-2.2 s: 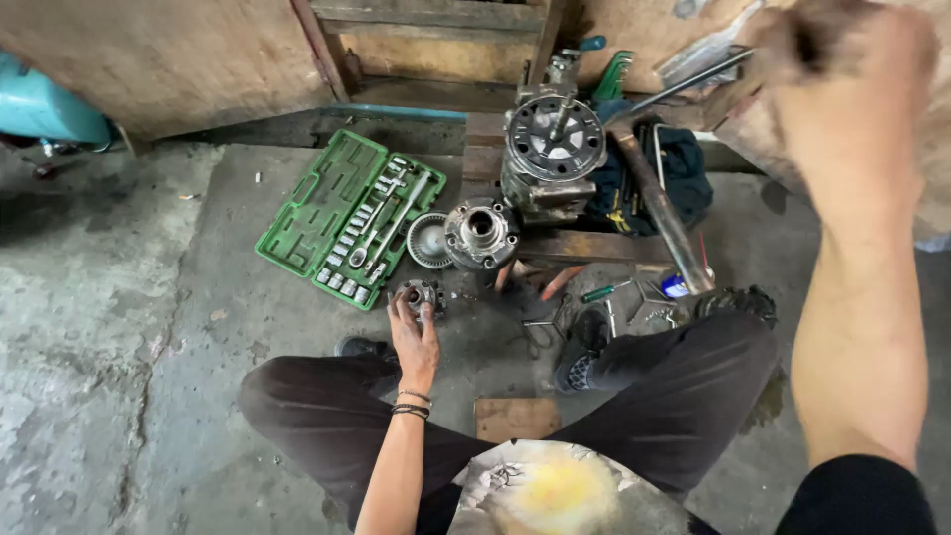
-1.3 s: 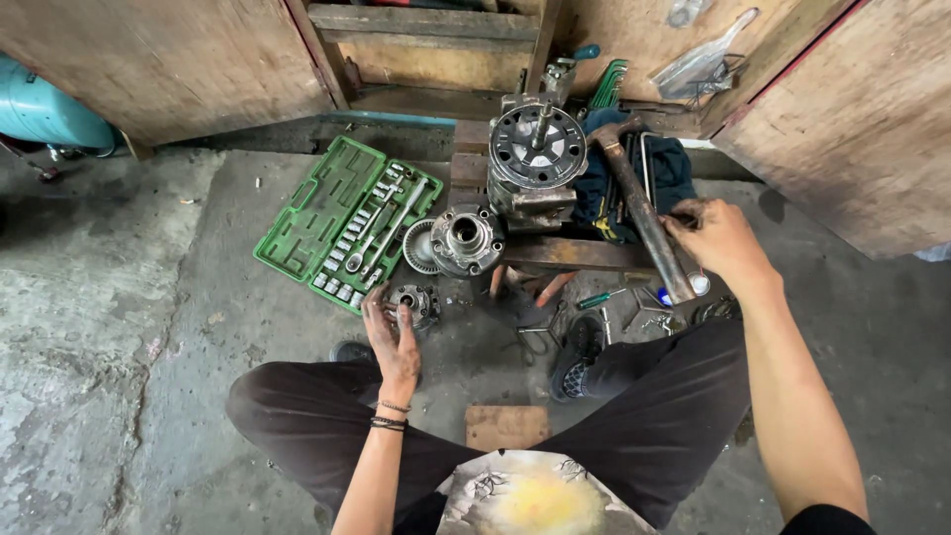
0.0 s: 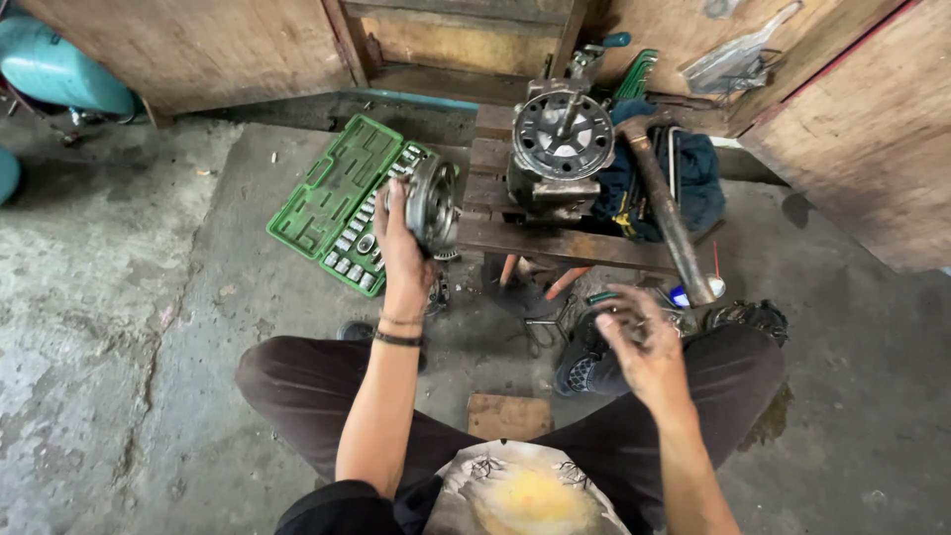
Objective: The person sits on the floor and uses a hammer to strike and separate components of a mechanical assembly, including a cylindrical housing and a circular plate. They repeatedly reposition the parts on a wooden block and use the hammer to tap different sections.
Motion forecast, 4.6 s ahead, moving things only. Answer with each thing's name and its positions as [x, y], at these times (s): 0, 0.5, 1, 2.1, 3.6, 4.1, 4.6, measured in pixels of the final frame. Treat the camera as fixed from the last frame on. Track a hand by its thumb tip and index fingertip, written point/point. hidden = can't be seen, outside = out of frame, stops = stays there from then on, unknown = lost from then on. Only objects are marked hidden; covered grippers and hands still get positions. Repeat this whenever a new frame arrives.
cylindrical metal compressor housing: [560, 149] [560, 149] [560, 149] [560, 149] [560, 149] [576, 169] [525, 181]
round metal end cover: [431, 205] [615, 319] [553, 339] [471, 313] [502, 348] stops
left hand: [395, 183]/[398, 179] [583, 277]/[573, 263] [531, 333]/[529, 324] [475, 312]/[461, 305] [495, 317]/[473, 334] [611, 121]/[594, 124] [519, 147]/[536, 159]
right hand: [598, 320]/[608, 284] [627, 304]/[654, 281] [556, 340]/[571, 331] [557, 361]/[560, 348] [552, 359]/[552, 333] [557, 357]/[554, 328] [587, 268]/[593, 252]

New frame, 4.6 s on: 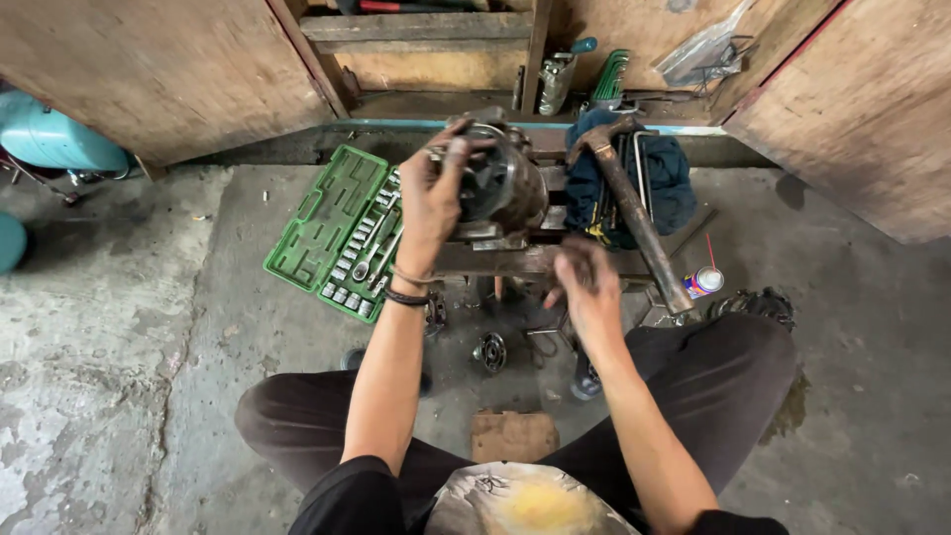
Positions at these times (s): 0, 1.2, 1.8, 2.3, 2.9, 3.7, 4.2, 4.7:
cylindrical metal compressor housing: [490, 178] [540, 177] [572, 164] [555, 156] [528, 175] stops
claw hammer: [632, 213] [632, 213] [632, 213] [632, 213] [632, 213] [632, 213] [625, 177] [655, 178]
left hand: [467, 143]/[488, 153] [460, 140]/[477, 140] [519, 181]/[531, 186] [511, 192]/[531, 192] [420, 180]/[469, 179] [487, 183]/[474, 205] [498, 179]/[459, 118] [505, 166]/[489, 144]
right hand: [556, 257]/[563, 241] [580, 173]/[598, 133] [549, 175]/[578, 120] [518, 174]/[556, 87] [516, 204]/[544, 118] [542, 174]/[564, 140] [631, 230]/[651, 203] [662, 237]/[656, 232]

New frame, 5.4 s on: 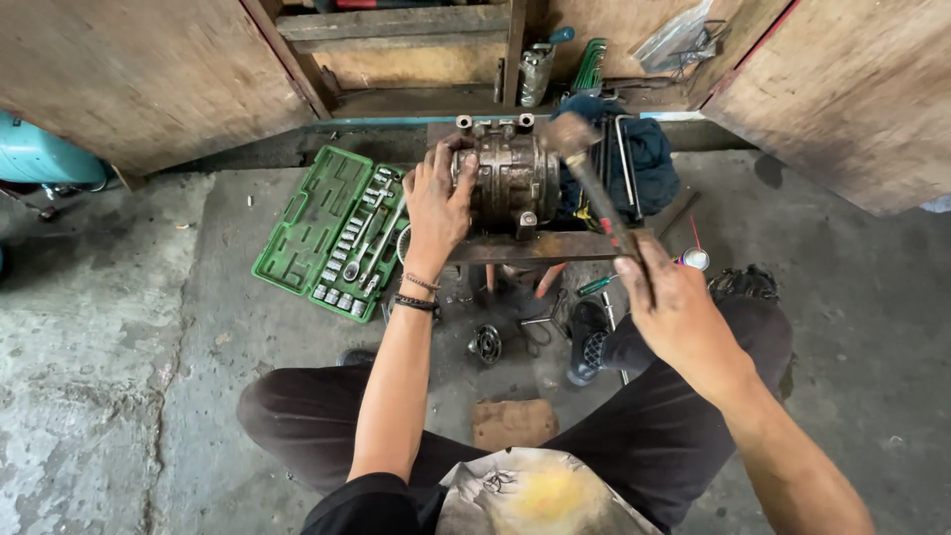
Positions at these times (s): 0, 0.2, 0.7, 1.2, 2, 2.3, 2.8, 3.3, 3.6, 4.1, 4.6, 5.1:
claw hammer: [599, 201] [631, 194] [630, 154] [644, 36] [630, 49] [660, 52] [658, 66] [674, 69] [614, 119] [605, 152] [614, 152] [619, 136]
right hand: [622, 266]/[617, 245] [648, 252]/[644, 248] [648, 185]/[646, 212] [696, 34]/[693, 41] [690, 48]/[699, 43] [728, 49]/[737, 22] [719, 59]/[738, 43] [716, 85]/[754, 55] [642, 168]/[662, 134] [627, 175]/[636, 156] [628, 165]/[635, 150] [668, 130]/[652, 115]

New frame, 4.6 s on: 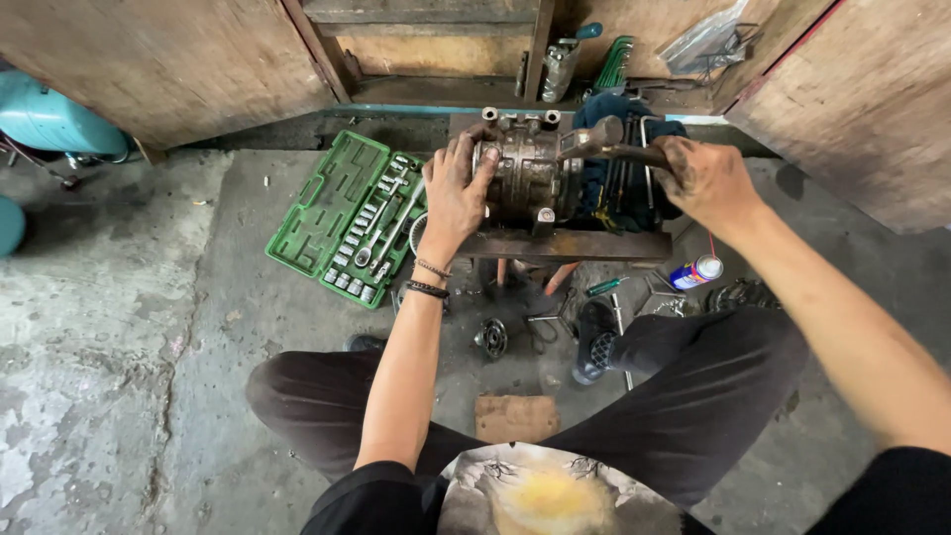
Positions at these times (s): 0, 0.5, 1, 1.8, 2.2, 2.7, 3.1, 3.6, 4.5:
claw hammer: [639, 155] [647, 139] [663, 135] [589, 163] [602, 175] [606, 169] [683, 162] [688, 104] [692, 129]
left hand: [499, 154]/[492, 132] [498, 161]/[487, 132] [508, 161]/[496, 132] [520, 136]/[498, 150] [535, 176]/[504, 104] [519, 218]/[512, 113] [519, 214]/[513, 121] [503, 213]/[512, 124] [498, 219]/[510, 126]
right hand: [652, 168]/[660, 154] [697, 136]/[682, 118] [724, 141]/[704, 117] [563, 188]/[577, 203] [552, 197]/[562, 200] [541, 231]/[570, 184] [672, 202]/[684, 191] [730, 136]/[752, 144] [741, 146]/[755, 168]

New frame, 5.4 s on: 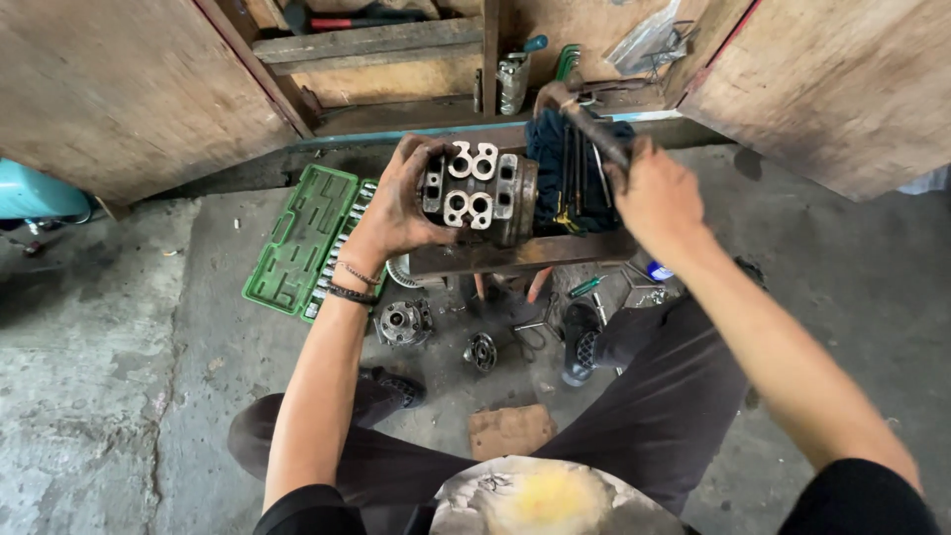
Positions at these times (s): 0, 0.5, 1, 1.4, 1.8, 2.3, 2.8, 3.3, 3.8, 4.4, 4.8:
claw hammer: [599, 137] [586, 161] [615, 198] stops
left hand: [472, 234]/[456, 151] [471, 231]/[454, 150] [473, 227]/[454, 152] [472, 225]/[454, 150] [470, 219]/[450, 145] [467, 218]/[453, 143] [465, 220]/[449, 147] [466, 216]/[446, 143] [453, 208]/[444, 133] [452, 214]/[435, 138] [452, 212]/[437, 139]
right hand: [606, 169]/[632, 161] [593, 210]/[616, 146] [504, 250]/[517, 150] [506, 253]/[520, 151] [518, 251]/[526, 153] [525, 249]/[522, 153] [509, 251]/[514, 156] [500, 241]/[516, 151] [516, 250]/[513, 149] [502, 254]/[519, 145] [495, 240]/[510, 145]

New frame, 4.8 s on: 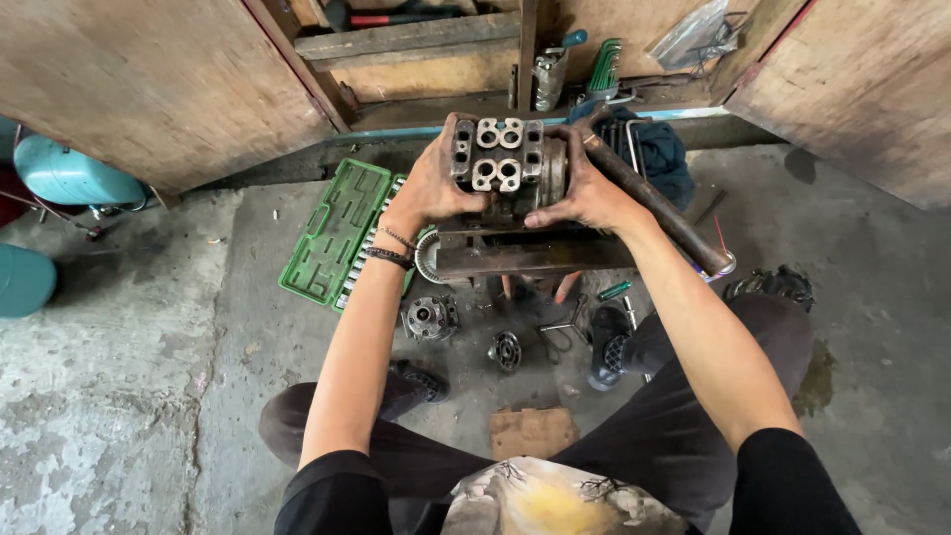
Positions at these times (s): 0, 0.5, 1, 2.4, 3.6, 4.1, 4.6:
claw hammer: [651, 196] [651, 196] [651, 196] [651, 196] [626, 168] [627, 231] [651, 182]
right hand: [521, 230]/[540, 134] [524, 228]/[539, 134] [536, 233]/[546, 139] [523, 204]/[543, 153] [647, 207]/[658, 187] [664, 247]/[661, 226] [647, 237]/[661, 201]

